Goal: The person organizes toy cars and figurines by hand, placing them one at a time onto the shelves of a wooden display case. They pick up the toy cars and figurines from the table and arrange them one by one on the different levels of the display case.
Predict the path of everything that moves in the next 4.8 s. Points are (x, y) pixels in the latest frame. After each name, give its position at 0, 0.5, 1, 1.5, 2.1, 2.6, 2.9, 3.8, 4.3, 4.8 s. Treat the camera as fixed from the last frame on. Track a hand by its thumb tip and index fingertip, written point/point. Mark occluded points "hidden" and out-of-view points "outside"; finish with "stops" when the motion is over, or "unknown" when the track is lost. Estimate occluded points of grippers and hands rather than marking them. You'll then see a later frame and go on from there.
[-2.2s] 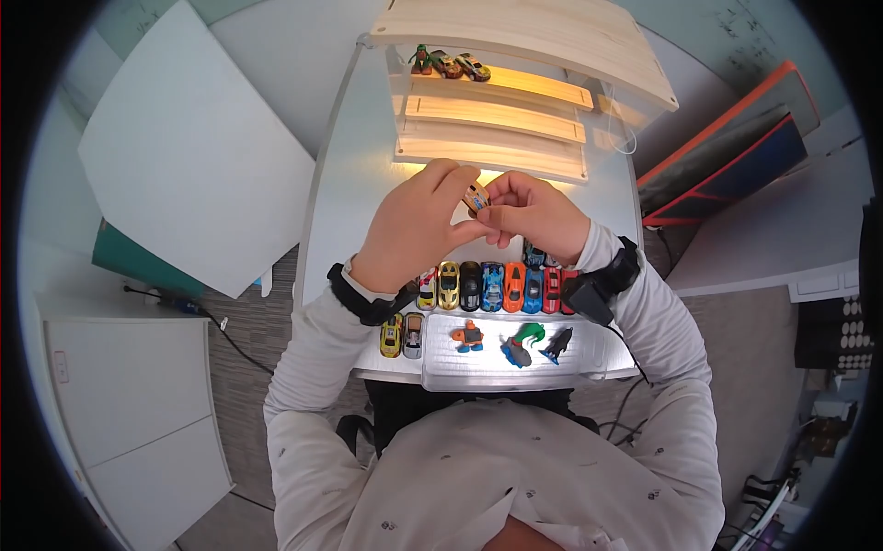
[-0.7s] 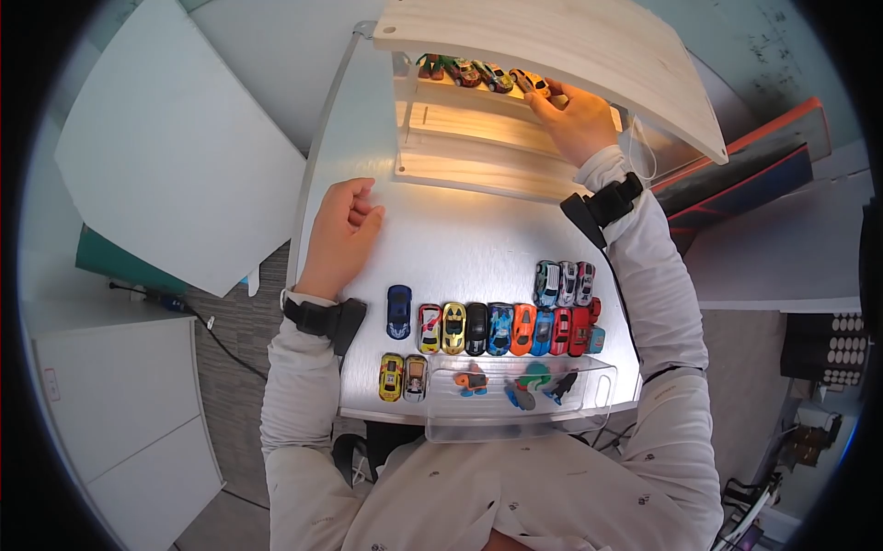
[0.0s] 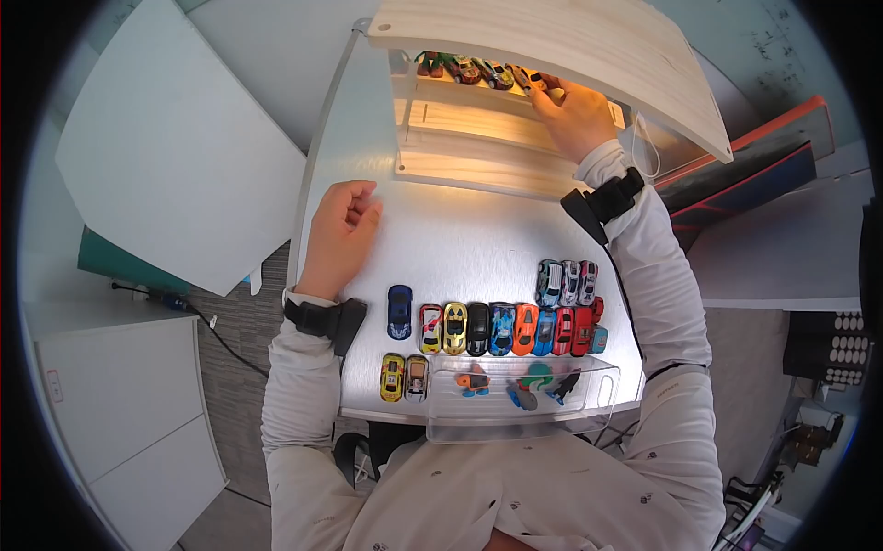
right hand: (531, 96)/(541, 83) (527, 96)/(540, 83) (528, 94)/(539, 80) (528, 93)/(539, 80) (531, 94)/(540, 77) (530, 94)/(540, 79) (530, 95)/(539, 79) (541, 100)/(549, 84) (558, 116)/(557, 90) (540, 119)/(538, 85)

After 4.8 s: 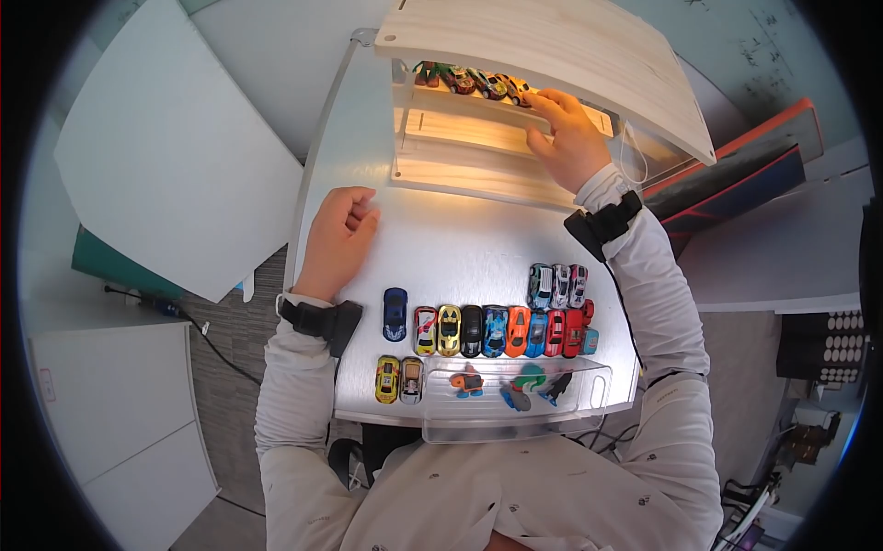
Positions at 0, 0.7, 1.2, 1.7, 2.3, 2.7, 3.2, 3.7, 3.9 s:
right hand: (532, 127)/(529, 95) (533, 128)/(530, 99) (534, 129)/(532, 96) (531, 124)/(527, 90) (514, 118)/(501, 89) stops

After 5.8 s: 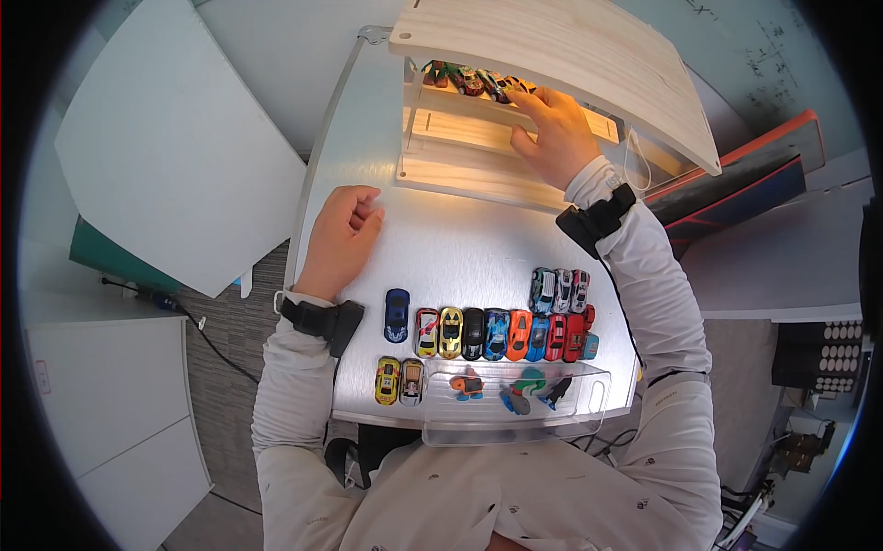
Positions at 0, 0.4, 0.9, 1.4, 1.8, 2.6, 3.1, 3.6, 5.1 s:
right hand: (520, 126)/(513, 96) (519, 127)/(513, 95) (533, 135)/(528, 100) (611, 253)/(605, 245) (637, 264)/(627, 263) (630, 268)/(631, 291) (623, 269)/(627, 289) (620, 271)/(625, 287) (614, 248)/(615, 268)

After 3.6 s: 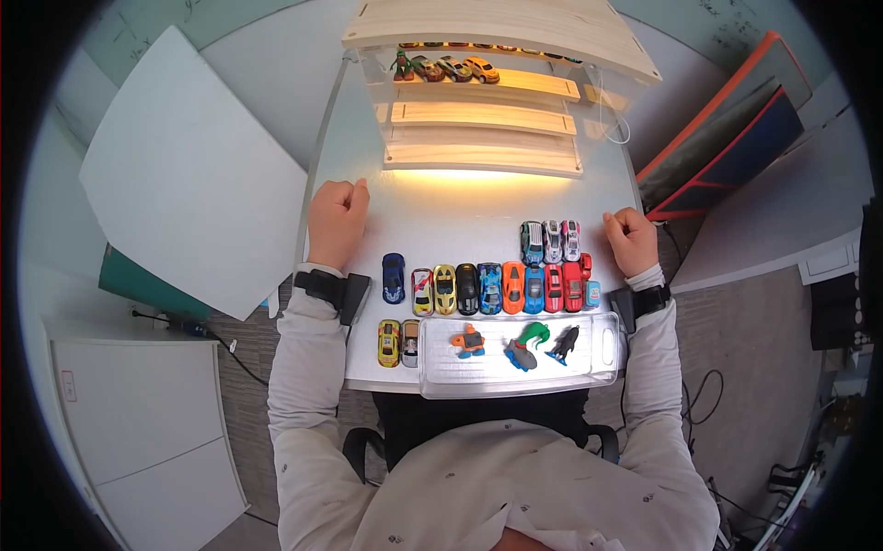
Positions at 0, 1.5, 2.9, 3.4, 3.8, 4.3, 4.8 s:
left hand: (363, 184)/(351, 208) (410, 224)/(408, 224) (425, 210)/(425, 198) (533, 248)/(535, 217) (514, 240)/(512, 212) (547, 265)/(544, 221) (539, 261)/(536, 221)
right hand: (608, 216)/(618, 233) (598, 194)/(603, 214) stops

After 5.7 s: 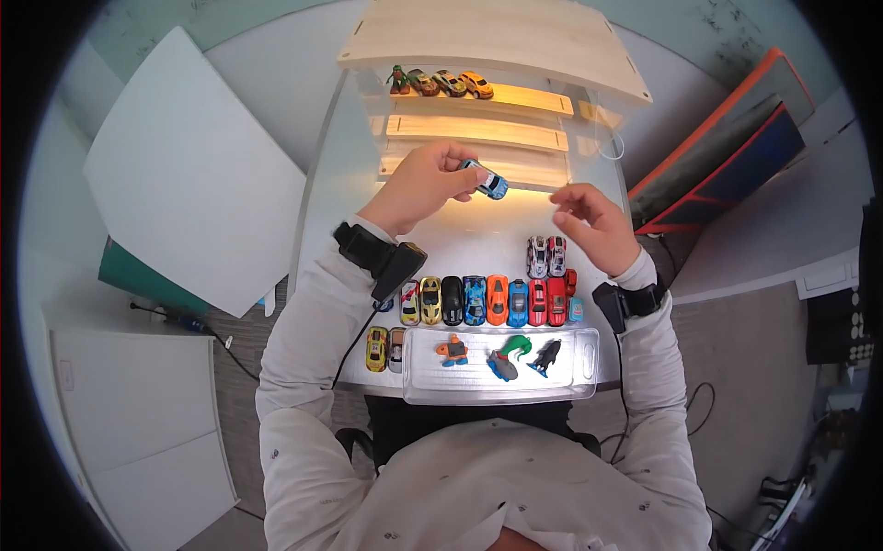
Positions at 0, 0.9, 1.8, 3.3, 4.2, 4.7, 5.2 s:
blue toy car with white roof: (486, 180) (499, 143) (510, 88) stops
left hand: (482, 175)/(477, 165) (410, 165)/(419, 167) (366, 185)/(365, 185) (365, 185)/(365, 187) unknown
right hand: (558, 215)/(557, 201) (506, 164)/(516, 148) (514, 98)/(524, 95) (508, 93)/(517, 92) (509, 93)/(519, 92) (514, 94)/(524, 92) (537, 221)/(538, 203)

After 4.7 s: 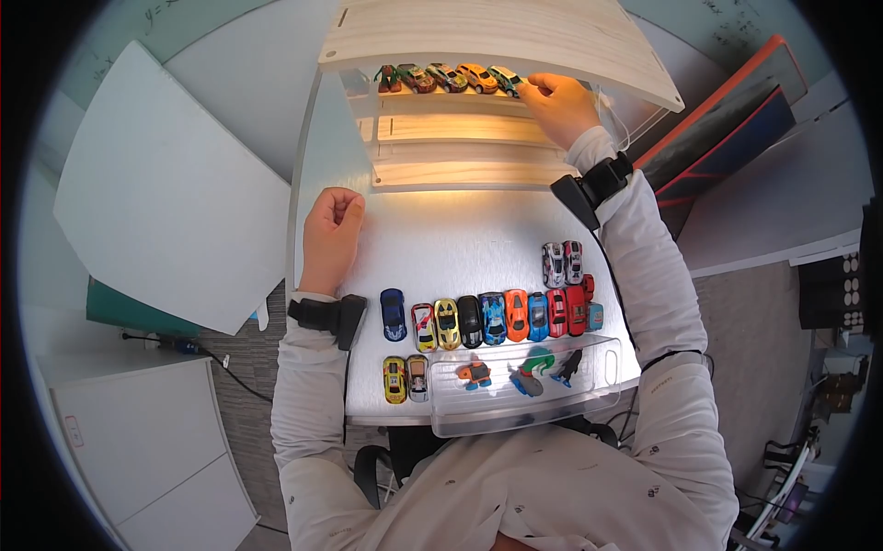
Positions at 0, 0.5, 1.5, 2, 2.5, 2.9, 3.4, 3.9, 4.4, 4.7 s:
white toy race car: (553, 263) (553, 263) (545, 257) (534, 236) (531, 226) (540, 130) (548, 78) (541, 83) stops
right hand: (522, 87)/(530, 83) (562, 237)/(560, 215) (550, 275)/(565, 260) (541, 255)/(556, 241) (542, 242)/(552, 225) (541, 154)/(554, 149) (546, 94)/(562, 96) (543, 92)/(560, 88) (540, 94)/(550, 90) (543, 97)/(548, 94)

